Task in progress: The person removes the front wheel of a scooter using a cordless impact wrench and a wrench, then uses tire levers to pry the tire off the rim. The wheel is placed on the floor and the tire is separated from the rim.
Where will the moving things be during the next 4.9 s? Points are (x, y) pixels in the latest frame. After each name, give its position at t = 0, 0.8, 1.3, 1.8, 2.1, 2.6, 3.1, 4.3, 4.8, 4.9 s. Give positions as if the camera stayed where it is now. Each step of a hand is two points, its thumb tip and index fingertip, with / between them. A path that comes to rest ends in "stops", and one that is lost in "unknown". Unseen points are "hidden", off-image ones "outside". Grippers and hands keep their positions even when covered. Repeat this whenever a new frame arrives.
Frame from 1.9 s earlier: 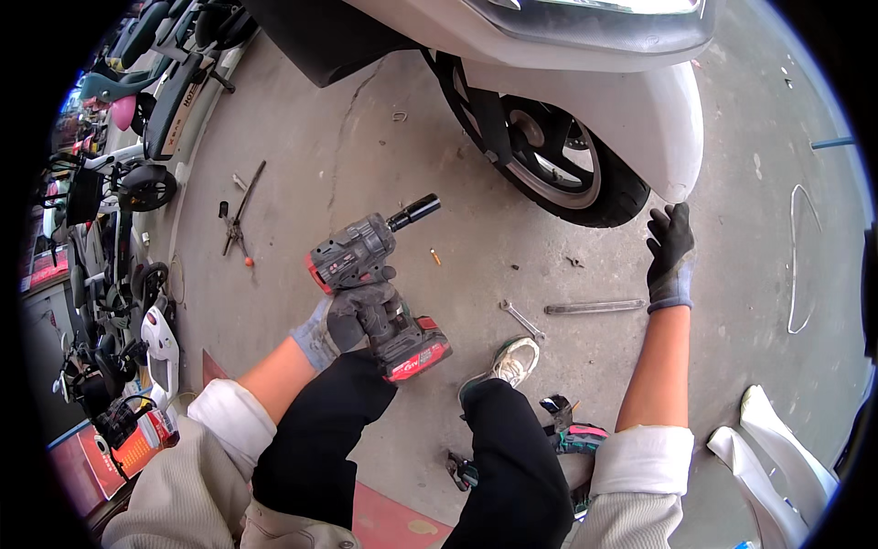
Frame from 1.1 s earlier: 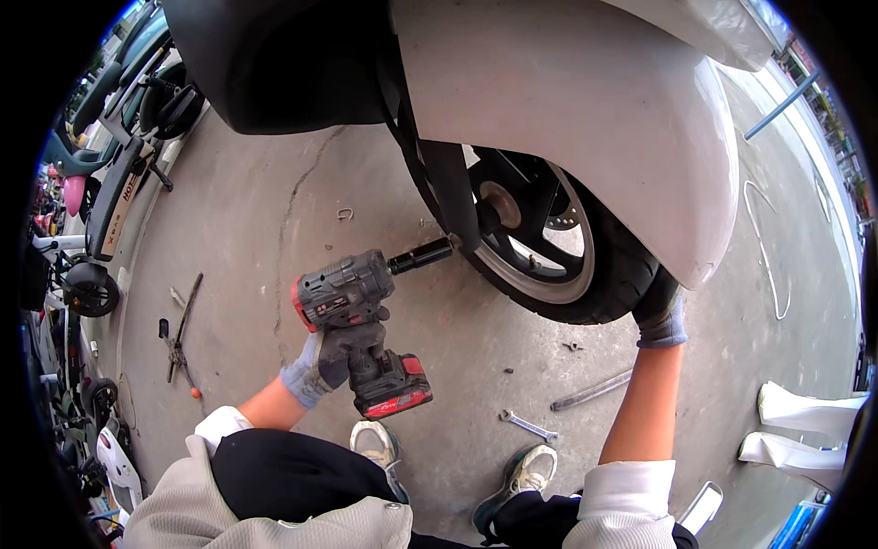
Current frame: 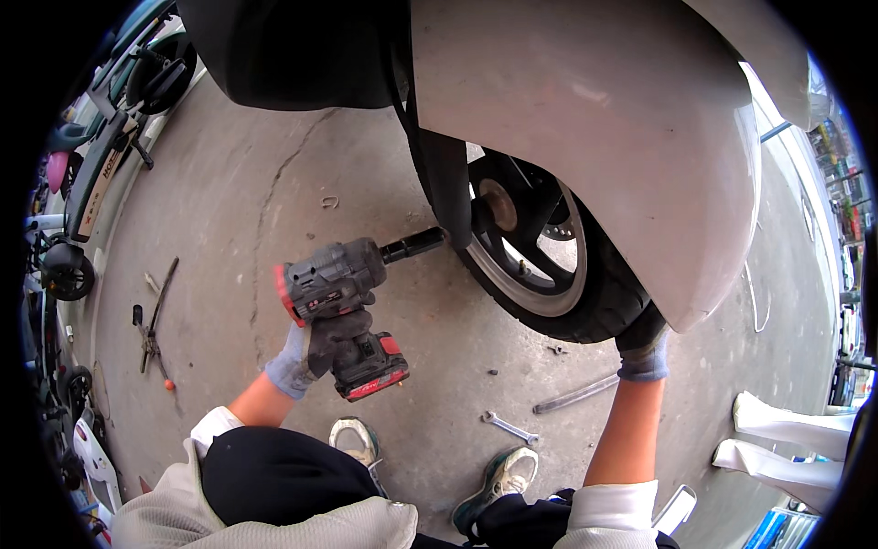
cordless impact wrench: (340, 302) (347, 301) (348, 296) (353, 302) (357, 309) (326, 306) (326, 362) (340, 373) (346, 285) (340, 288)
scooter wheel with tire: (532, 226) (525, 231) (526, 234) (505, 285) stops
silver open-ended wrench: (510, 427) (510, 427) (510, 427) (507, 424) (503, 410) (537, 323) (572, 208) (591, 203) hidden hidden
left hand: (363, 321)/(363, 299) (368, 318)/(370, 295) (370, 311)/(368, 294) (363, 307)/(371, 297) (356, 305)/(375, 302) (330, 305)/(341, 283) (288, 260)/(320, 247) (309, 277)/(337, 256) (365, 297)/(361, 280) (358, 295)/(357, 278)
right hand: (667, 273)/(637, 251) (652, 288)/(633, 267) (638, 296)/(627, 273) (525, 427)/(532, 415) (505, 421)/(505, 409) (572, 258)/(554, 255) (562, 227)/(557, 226) (582, 224)/(578, 214) (583, 220)/(576, 224) (585, 219)/(577, 224)

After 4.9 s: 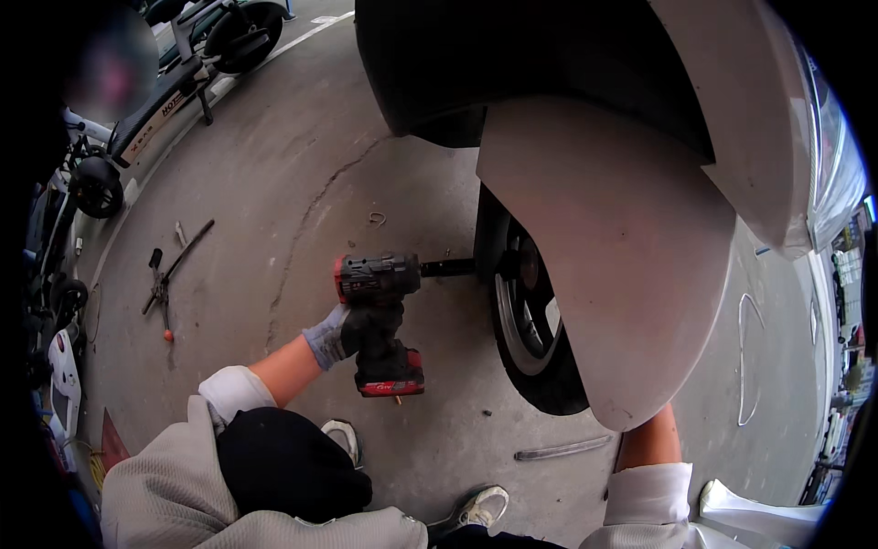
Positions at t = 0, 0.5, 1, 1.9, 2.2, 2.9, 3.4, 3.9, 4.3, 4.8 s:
cordless impact wrench: (379, 305) (372, 304) (307, 326) (282, 350) stops
scooter wheel with tire: (532, 309) (532, 309) (532, 309) (530, 289) (549, 295) (516, 319) (512, 290) (507, 296) (525, 286) (501, 294)
long steel axle bolt: hidden hidden hidden hidden hidden (603, 292) (604, 296) (622, 302) (621, 325) (623, 311)
left hand: (391, 316)/(393, 300) (397, 323)/(412, 299) (321, 341)/(340, 328) (491, 230)/(505, 234) (499, 237)/(515, 250) (425, 207)/(431, 215) (470, 348)/(445, 287) (460, 357)/(449, 300) (491, 351)/(473, 291) (470, 358)/(445, 315)
right hand: (605, 297)/(597, 299) (622, 305)/(612, 306) (631, 304)/(623, 305) (591, 317)/(585, 313) (583, 368)/(581, 360) (592, 291)/(596, 280) (578, 290)/(581, 286) (641, 309)/(640, 303) (618, 336)/(618, 337) (553, 265)/(580, 230)

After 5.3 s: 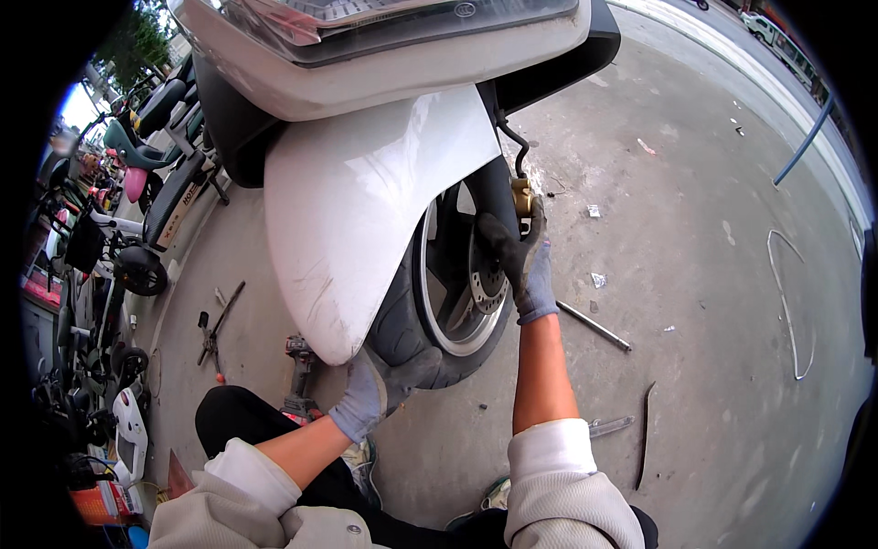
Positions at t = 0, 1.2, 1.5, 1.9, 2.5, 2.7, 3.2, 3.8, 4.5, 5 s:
scooter wheel with tire: (446, 288) (431, 266) (432, 267) (496, 299) (515, 250) (522, 252) (537, 264) (540, 263) (524, 310) (554, 319)
small metal spacer sleeve: hidden (500, 273) (499, 272) (590, 308) hidden hidden hidden hidden hidden hidden
left hand: (432, 359)/(407, 322) (395, 370)/(434, 375) (398, 368)/(434, 371) (481, 396)/(445, 359) (502, 391)/(496, 358) (464, 311)/(462, 300) (478, 289)/(480, 264) (475, 290)/(479, 267) (454, 264)/(464, 271) (491, 323)/(495, 344)
right hand: (489, 218)/(523, 198) (494, 251)/(494, 258) (491, 255)/(495, 261) (579, 307)/(588, 305) (548, 213)/(560, 173) (515, 231)/(537, 201) (507, 286)/(555, 249) (545, 256)/(566, 242) (473, 418)/(553, 350) (593, 426)/(638, 346)

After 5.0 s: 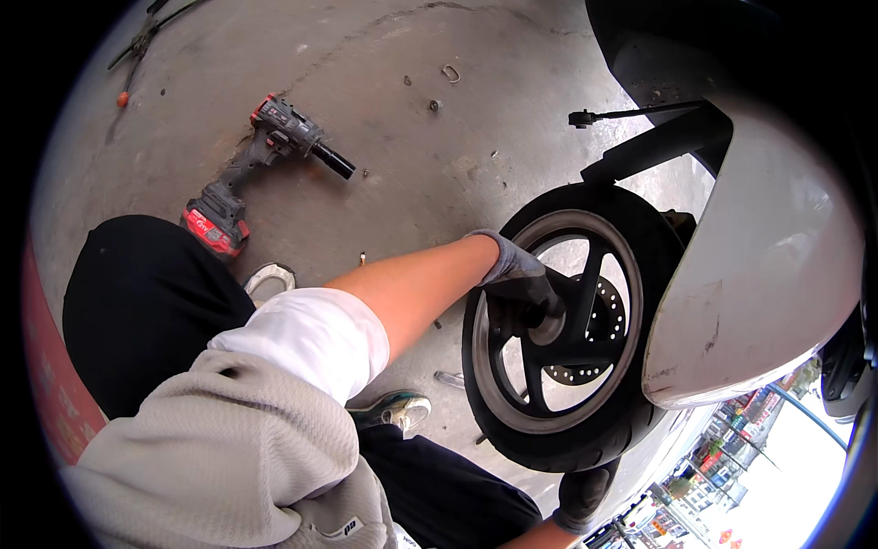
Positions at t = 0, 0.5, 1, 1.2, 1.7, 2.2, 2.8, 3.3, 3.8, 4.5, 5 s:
scooter wheel with tire: (562, 323) (570, 393) (587, 402) (588, 392) (598, 372) (600, 390) (612, 398) (616, 387) (478, 354) (394, 498) (378, 469)
left hand: (553, 313)/(535, 325) (569, 336)/(539, 335) (557, 357)/(539, 334) (553, 361)/(540, 331) (513, 309)/(526, 254) (563, 332)/(652, 299) (564, 367)/(660, 360) (563, 360)/(656, 338) (472, 157)/(462, 187) (443, 449)/(424, 412) (441, 459)/(451, 435)
right hand: (603, 475)/(621, 423) (612, 424)/(673, 396) (614, 420)/(673, 392) (600, 418)/(670, 394) (589, 423)/(662, 397) (582, 458)/(647, 428) (581, 442)/(648, 404) (590, 434)/(663, 389) (541, 397)/(513, 380) (389, 542)/(384, 522) (372, 517)/(366, 512)

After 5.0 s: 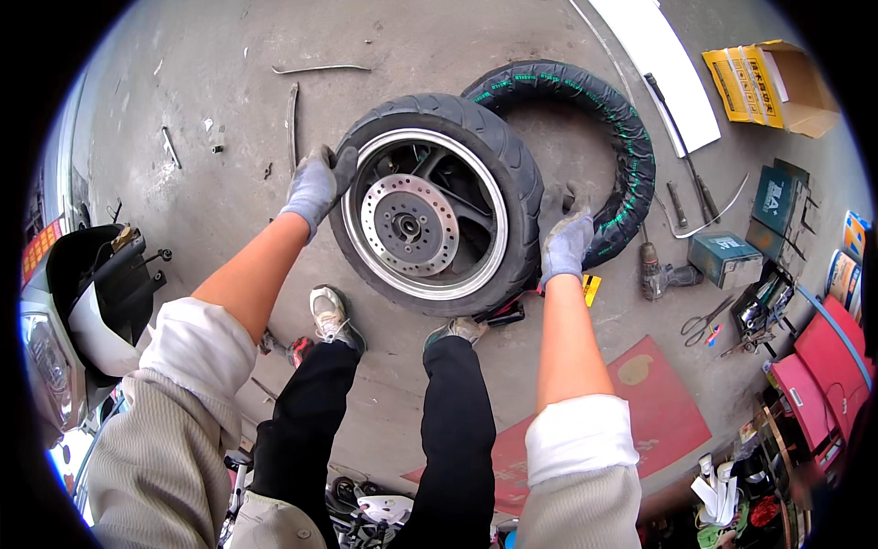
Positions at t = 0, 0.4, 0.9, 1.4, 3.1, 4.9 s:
scooter wheel with tire: (432, 209) (439, 206) (427, 207) (429, 208) (442, 228) (438, 225)
left hand: (364, 155)/(340, 153) (422, 97)/(408, 100) (398, 90)/(390, 98) (342, 110)/(362, 123) (347, 107)/(373, 130) (467, 91)/(442, 104)
right hand: (545, 197)/(563, 193) (536, 258)/(534, 269) (531, 285)/(521, 278) (488, 296)/(486, 288) (546, 321)/(543, 302) (587, 236)/(565, 251)

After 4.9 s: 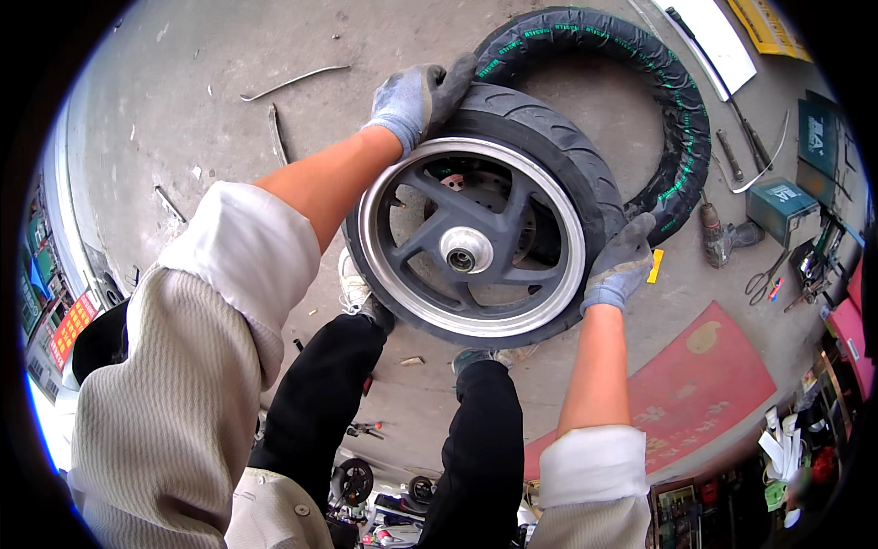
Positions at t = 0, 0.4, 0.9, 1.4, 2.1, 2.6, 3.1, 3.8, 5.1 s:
scooter wheel with tire: (477, 226) (481, 232) (404, 304) (400, 286) (380, 294) (361, 301) (383, 293) (379, 298) (412, 282)
straight flat tire lever: (277, 136) (277, 136) (277, 136) (277, 136) (277, 136) (314, 155) (501, 307) (412, 323) (402, 327)
left hand: (474, 62)/(448, 83) (348, 161)/(380, 163) (292, 297)/(313, 286) (308, 268)/(331, 261) (340, 294)/(346, 277) (319, 291)/(328, 270) (330, 262)/(327, 245) (320, 286)/(328, 269) (365, 340)/(373, 324)
right hand: (651, 212)/(624, 228) (644, 208)/(615, 203) (505, 190)/(517, 202) (522, 230)/(510, 224) (339, 130)/(357, 103) (340, 105)/(346, 101) (534, 327)/(558, 341) (463, 331)/(470, 329) (460, 339)/(450, 348)

